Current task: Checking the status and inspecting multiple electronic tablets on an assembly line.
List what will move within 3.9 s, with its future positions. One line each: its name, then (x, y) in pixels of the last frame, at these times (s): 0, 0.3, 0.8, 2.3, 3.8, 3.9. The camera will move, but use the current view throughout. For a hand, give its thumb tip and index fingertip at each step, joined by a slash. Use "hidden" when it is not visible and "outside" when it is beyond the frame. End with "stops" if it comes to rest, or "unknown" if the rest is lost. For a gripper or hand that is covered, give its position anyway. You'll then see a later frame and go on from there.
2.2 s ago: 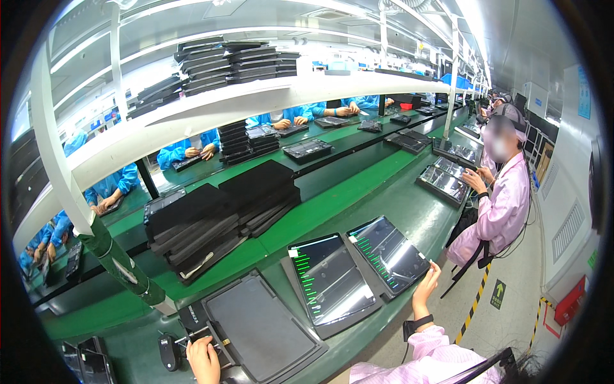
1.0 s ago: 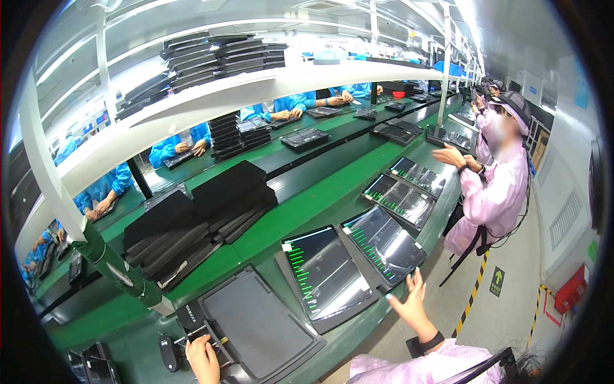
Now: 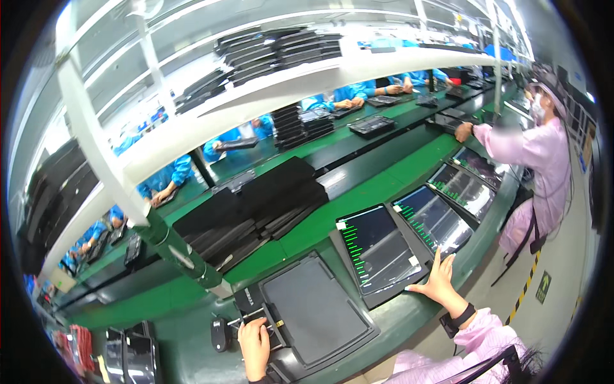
black tablet with green text: (377, 249) (366, 236) (351, 215) (306, 198) stops
black tablet with green text: (433, 222) (421, 209) (406, 192) (354, 178) stops
dark gray foam mat: (405, 238) (395, 224) (383, 206) (336, 192) stops
black tablet with green text: (462, 191) (462, 191) (462, 191) (462, 191) (386, 272) (384, 274)
black tablet with green text: (479, 166) (479, 166) (479, 166) (479, 166) (443, 239) (441, 240)
dark gray foam mat: (470, 180) (470, 180) (470, 180) (470, 180) (409, 252) (408, 255)
right hand: (408, 291)/(444, 247) (402, 273)/(432, 228) (383, 245)/(416, 203) (408, 184)/(427, 168) (417, 255)/(417, 240) (417, 254)/(416, 242)

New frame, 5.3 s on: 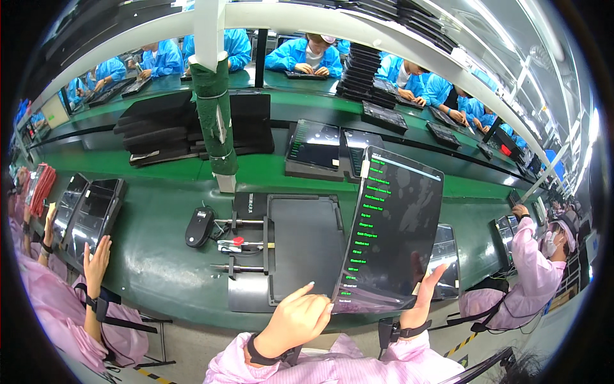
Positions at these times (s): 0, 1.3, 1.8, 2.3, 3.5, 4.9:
black tablet with green text: (391, 233) (331, 246) (314, 245) (308, 248) (308, 248) (311, 241)
sliding toggle clamp with red handle: (238, 241) (232, 242) (206, 236) (204, 233) (240, 243) (239, 243)
left hand: (333, 309)/(327, 303) (252, 239)/(251, 230) (201, 230)/(205, 216) (198, 227)/(202, 231) (248, 243)/(243, 235) (245, 244)/(243, 237)
right hand: (445, 261)/(418, 249) (366, 248)/(356, 250) (355, 238)/(344, 238) (376, 249)/(369, 236) (360, 260)/(362, 240) (352, 253)/(363, 237)

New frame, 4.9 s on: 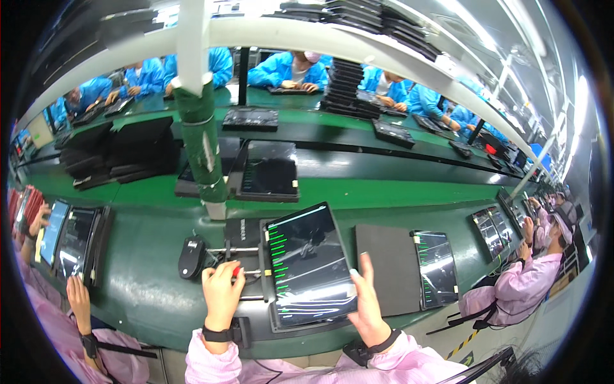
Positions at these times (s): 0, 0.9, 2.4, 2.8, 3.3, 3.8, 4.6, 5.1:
black tablet with green text: (309, 265) (389, 262) (371, 280) (385, 274) (402, 267) (393, 269) stops
left hand: (241, 272)/(238, 265) (239, 271)/(237, 266) (338, 293)/(343, 283) (349, 301)/(349, 303) (357, 310)/(349, 318) (333, 332)/(323, 336) (335, 329)/(329, 344) (361, 320)/(357, 311)
right hand: (352, 274)/(361, 256) (422, 270)/(413, 272) (420, 291)/(386, 291) (427, 291)/(392, 292) (440, 289)/(411, 281) (427, 273)/(414, 274) (463, 279)/(465, 275) (472, 270)/(466, 275)

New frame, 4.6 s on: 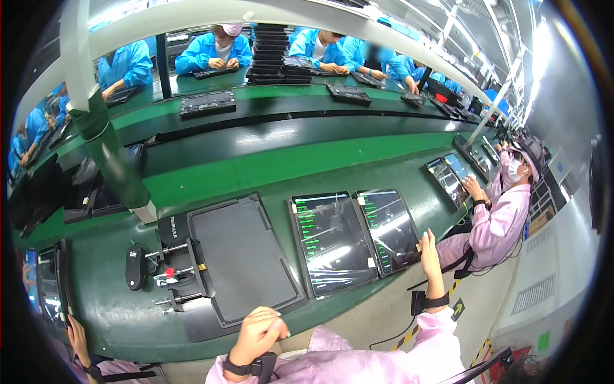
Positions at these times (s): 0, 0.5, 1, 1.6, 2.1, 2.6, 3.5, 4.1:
black tablet with green text: (390, 230) (390, 230) (382, 227) (367, 220) (266, 267) (271, 267) (268, 250) (238, 255)
left hand: (279, 318)/(281, 333) (312, 301)/(307, 292) (322, 295)/(322, 289) (256, 305)/(273, 296) (263, 327)/(260, 326) (260, 319)/(263, 321) (237, 326)/(248, 329) (181, 275)/(178, 263)
right hand: (426, 235)/(429, 230) (436, 224)/(430, 229) unknown

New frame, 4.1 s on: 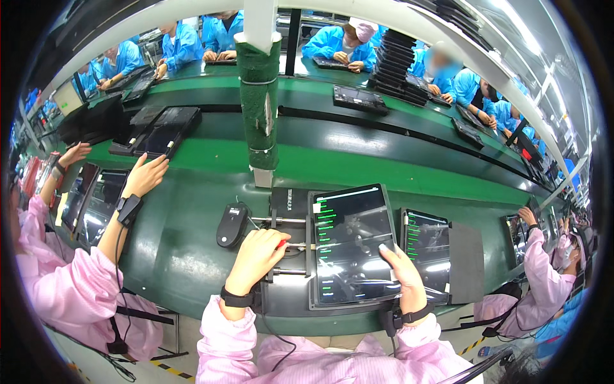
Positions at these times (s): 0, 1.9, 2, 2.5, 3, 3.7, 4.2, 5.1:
sliding toggle clamp with red handle: (282, 243) (280, 248) (280, 247) (283, 244) (283, 245) (282, 245) (281, 241) (259, 235)
left hand: (285, 247)/(286, 235) (289, 252)/(288, 240) (289, 252)/(288, 240) (288, 250)/(286, 242) (289, 250)/(286, 243) (286, 245)/(287, 238) (243, 231)/(232, 214) (266, 234)/(264, 229)
right hand: (381, 247)/(379, 238) (375, 300)/(389, 256) (375, 300)/(388, 256) (374, 299)/(382, 261) (373, 299)/(381, 262) (380, 296)/(390, 257) (375, 269)/(392, 234) (406, 246)/(402, 235)

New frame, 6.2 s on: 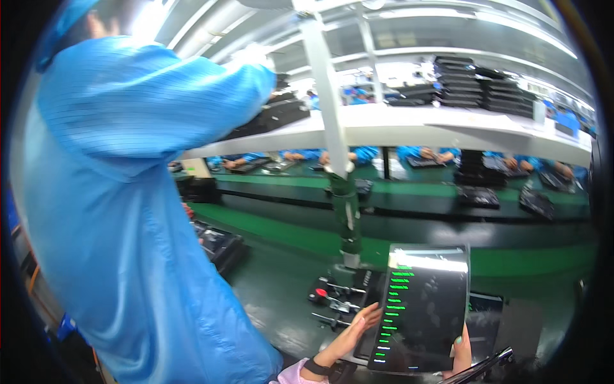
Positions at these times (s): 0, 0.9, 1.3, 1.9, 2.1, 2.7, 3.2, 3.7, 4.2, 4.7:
black tablet with green text: (485, 326) (485, 326) (485, 326) (485, 326) (485, 326) (485, 326) (485, 326) (485, 326) (486, 320) (490, 260)
black tablet with green text: (422, 309) (453, 313) (460, 320) (534, 334) (529, 338) (527, 336) (524, 335) (524, 335) (530, 315) (522, 252)
dark gray foam mat: (513, 331) (513, 331) (513, 331) (513, 331) (513, 331) (513, 331) (513, 331) (513, 331) (512, 320) (506, 258)
left hand: (362, 316)/(372, 305) (395, 352)/(391, 354) (402, 371)/(394, 373) (325, 343)/(325, 356) (321, 341)/(322, 354) (332, 344)/(332, 357) (350, 351)/(348, 360) (347, 346)/(347, 357) (332, 340)/(336, 353) (331, 341)/(338, 350)
right hand: (455, 338)/(452, 314) (481, 350)/(477, 330) (491, 357)/(483, 338) unknown

